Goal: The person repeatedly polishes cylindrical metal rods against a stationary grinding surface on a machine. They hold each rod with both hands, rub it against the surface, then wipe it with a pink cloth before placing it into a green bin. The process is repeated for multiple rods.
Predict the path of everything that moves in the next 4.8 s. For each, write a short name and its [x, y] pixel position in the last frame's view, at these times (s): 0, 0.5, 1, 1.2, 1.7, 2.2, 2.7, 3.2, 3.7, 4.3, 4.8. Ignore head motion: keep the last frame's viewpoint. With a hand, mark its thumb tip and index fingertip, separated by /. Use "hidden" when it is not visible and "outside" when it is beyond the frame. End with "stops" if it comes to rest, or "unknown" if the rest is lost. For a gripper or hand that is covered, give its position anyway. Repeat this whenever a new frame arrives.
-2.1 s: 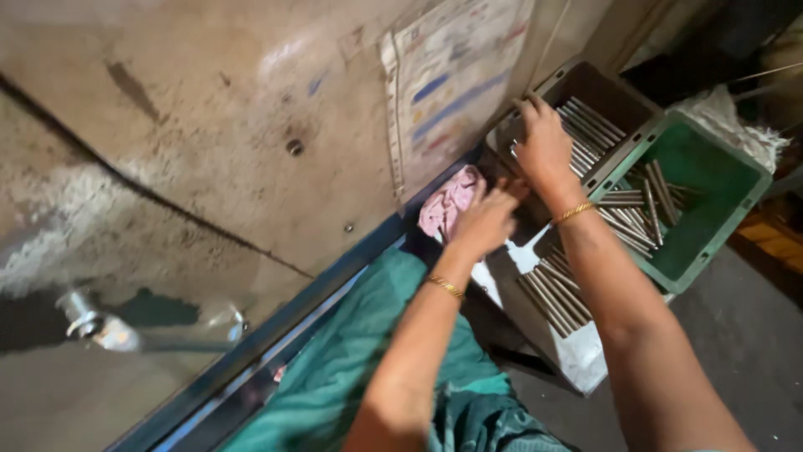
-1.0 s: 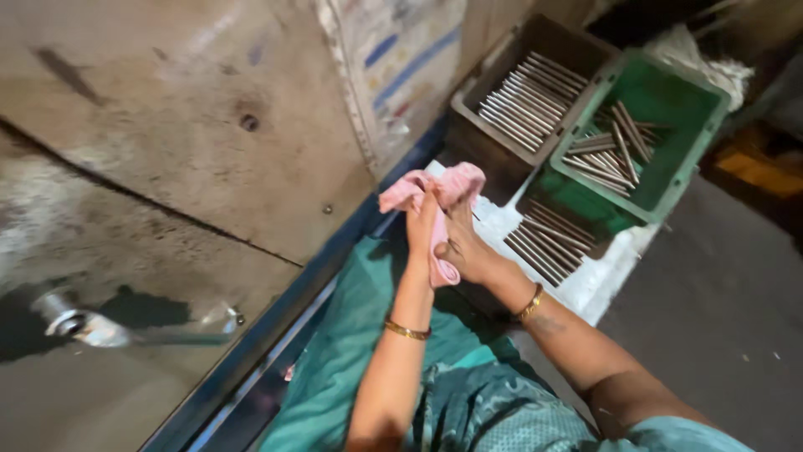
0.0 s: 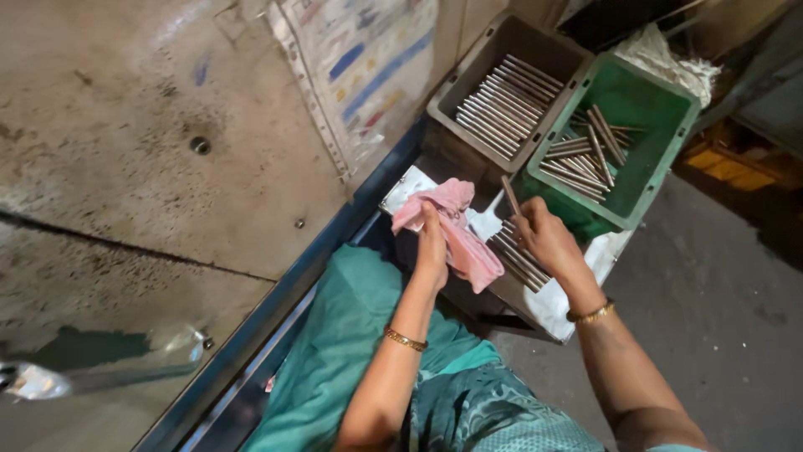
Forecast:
pink cloth: [449, 223] [353, 241] [355, 252] [335, 259] [369, 266] [413, 196] [421, 171] stops
dull steel rod: [512, 201] [453, 205] [347, 211] [310, 228] [416, 237] [618, 151] [490, 161] [411, 208] [339, 265] [293, 285] [278, 275]
left hand: [430, 205]/[450, 205] [372, 216]/[376, 213] [361, 282]/[364, 254] [345, 258]/[351, 241] [399, 249]/[395, 231] [433, 188]/[429, 172] [440, 189]/[443, 163] [332, 248]/[347, 238] [300, 248]/[309, 229] [309, 320]/[302, 304] [244, 331]/[257, 309]
right hand: [517, 222]/[523, 217] [415, 279]/[391, 248] [395, 270]/[388, 229] [362, 297]/[341, 265] [392, 266]/[373, 232] [686, 140]/[654, 136] [530, 130]/[521, 109] [427, 200]/[411, 191] [311, 293]/[307, 277] [309, 295]/[291, 279] [312, 240]/[277, 231]

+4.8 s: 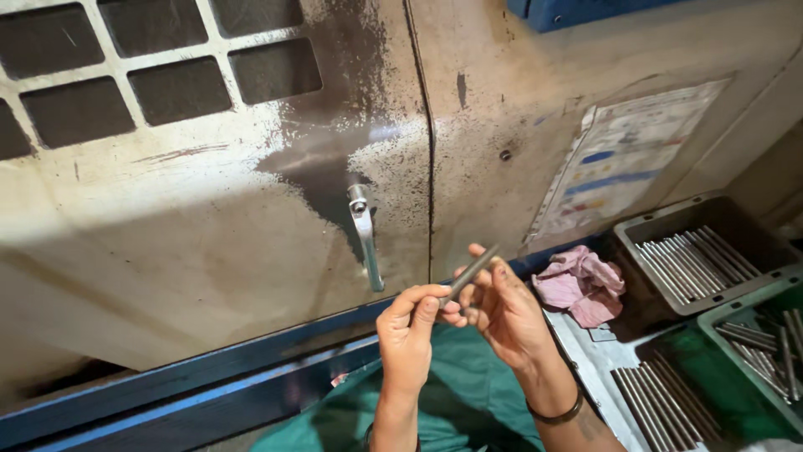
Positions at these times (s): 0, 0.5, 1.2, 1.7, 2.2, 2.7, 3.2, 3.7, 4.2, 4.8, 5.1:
dull steel rod: [468, 276] [456, 269] [454, 259] [440, 280] [453, 323] [429, 329] [424, 323] [414, 253] [390, 90] [420, 93] [433, 92]
left hand: [431, 296]/[443, 289] [403, 274]/[415, 268] [440, 319]/[445, 303] [466, 346]/[460, 330] [358, 332]/[354, 318] [352, 329]/[333, 305] [347, 343]/[334, 340] [336, 271]/[315, 263] [343, 154]/[330, 104] [362, 147]/[337, 96] [376, 150]/[341, 98]
right hand: [503, 267]/[478, 251] [476, 271]/[508, 245] [470, 238]/[465, 212] [443, 249]/[422, 227] [505, 346]/[564, 302] [474, 364]/[502, 331] [478, 333]/[438, 307] [419, 246]/[367, 255] [362, 111]/[354, 70] [387, 97]/[385, 76] [406, 87]/[397, 76]

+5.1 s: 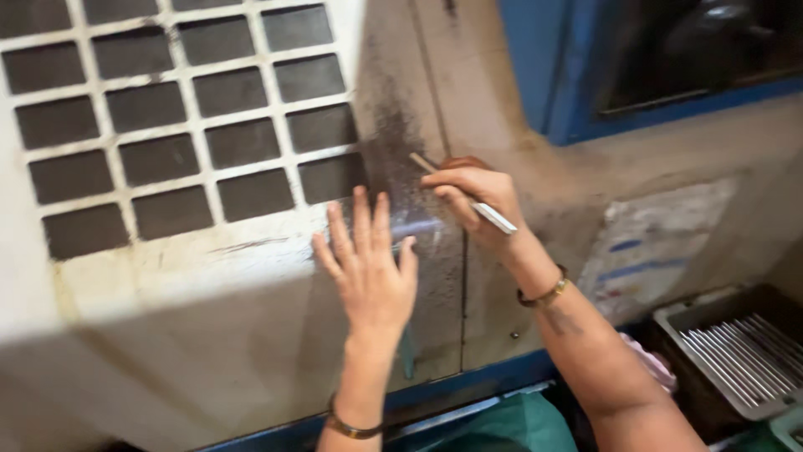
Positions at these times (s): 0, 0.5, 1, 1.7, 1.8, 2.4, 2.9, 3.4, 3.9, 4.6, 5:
dull steel rod: [463, 193] [484, 206] [498, 199] [498, 199] [499, 198] [499, 192] stops
left hand: [410, 242]/[381, 198] [439, 249]/[395, 207] [444, 251]/[400, 208] [437, 256]/[410, 215] [436, 261]/[413, 219] [417, 293]/[420, 244] [412, 303]/[434, 257] [414, 305]/[436, 256] [420, 300]/[438, 259] stops
right hand: [439, 189]/[431, 180] [459, 193]/[454, 177] [477, 184]/[472, 173] [477, 181]/[469, 179] [478, 180]/[470, 181] [481, 171]/[469, 174] stops

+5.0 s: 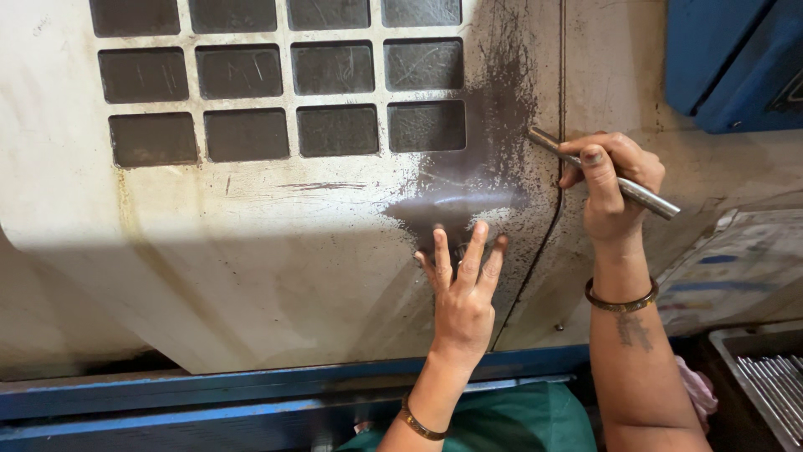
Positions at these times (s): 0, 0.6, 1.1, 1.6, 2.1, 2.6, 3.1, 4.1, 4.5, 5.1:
dull steel rod: [604, 173] [601, 173] [602, 173] [602, 174] [603, 173] [604, 173] [607, 173] [611, 183] [638, 188] [647, 183]
sliding machine door with grid window: [296, 168] [296, 168] [296, 168] [296, 168] [296, 168] [296, 168] [296, 168] [296, 168] [315, 175] [290, 177]
left hand: [476, 274]/[506, 242] [474, 275]/[505, 244] [474, 276]/[505, 244] [472, 277]/[504, 245] [473, 279]/[504, 246] [472, 279]/[503, 247] [476, 278]/[504, 250] [462, 292]/[497, 258] [442, 291]/[475, 260] [441, 290]/[474, 259]
right hand: [592, 144]/[570, 145] [588, 145]/[567, 146] [589, 145]/[567, 147] [588, 145]/[567, 145] [589, 144]/[568, 146] [591, 144]/[568, 146] [593, 144]/[570, 146] [601, 157]/[578, 158] [623, 162]/[599, 163] [636, 155]/[609, 158]

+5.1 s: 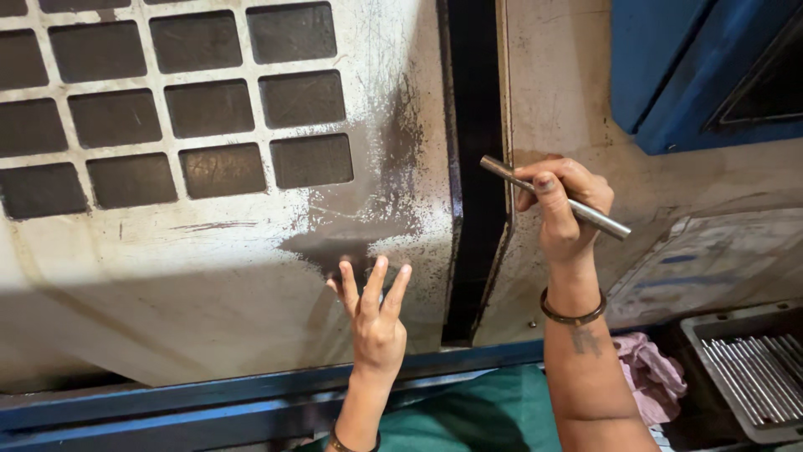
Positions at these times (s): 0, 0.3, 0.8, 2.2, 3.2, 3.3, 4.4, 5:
dull steel rod: [556, 198] [551, 197] [550, 201] [548, 201] [650, 181] [665, 179] [412, 184] [425, 170]
shiny machined steel rod: hidden hidden hidden hidden hidden hidden [397, 150] [432, 147]
sliding machine door with grid window: [194, 211] [197, 211] [197, 214] [199, 214] [204, 209] [201, 208] [160, 217] [165, 225]
left hand: [382, 300]/[408, 271] [384, 300]/[412, 271] [385, 304]/[414, 276] [386, 305]/[417, 276] [356, 290]/[373, 267] [353, 289]/[368, 266] [334, 296]/[347, 272] [338, 301]/[352, 278]
right hand: [542, 172]/[523, 172] [535, 173]/[519, 174] [536, 176]/[521, 177] [528, 177]/[517, 176] [637, 156]/[615, 159] [652, 153]/[628, 157] [408, 135]/[395, 132] [467, 118]/[434, 138]

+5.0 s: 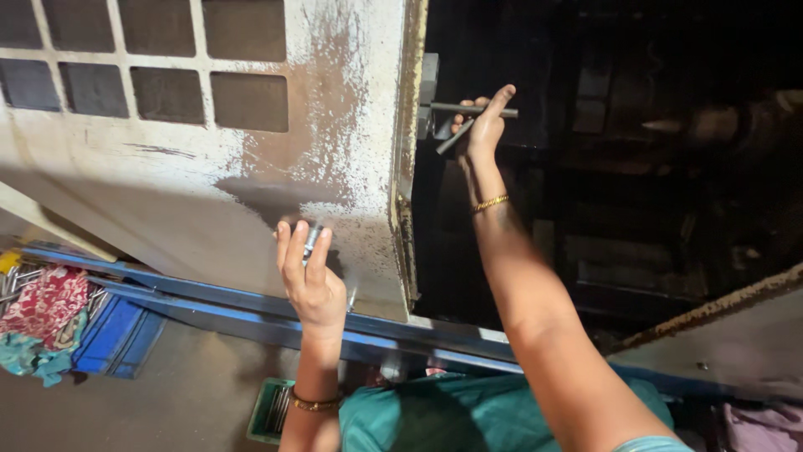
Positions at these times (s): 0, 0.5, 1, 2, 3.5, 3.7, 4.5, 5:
dull steel rod: [459, 133] [452, 119] [445, 104] [443, 103] hidden hidden hidden hidden
shiny machined steel rod: [473, 109] [449, 110] [443, 122] [434, 122] outside [525, 302] [427, 352] [383, 374]
sliding machine door with grid window: [176, 138] [175, 135] [182, 129] [184, 123] [236, 123] [206, 126] [208, 144] [187, 149]
left hand: [314, 250]/[327, 232] [317, 248]/[329, 231] [320, 245]/[332, 226] [318, 241]/[330, 218] [350, 244]/[369, 228] [368, 260]/[390, 250] [366, 292]/[386, 287] [298, 361]/[306, 351]
right hand: [520, 81]/[479, 98] [461, 75]/[448, 112] [422, 122]/[465, 100] [413, 123]/[464, 102] outside [521, 328]/[525, 280] outside [391, 400]/[385, 358]

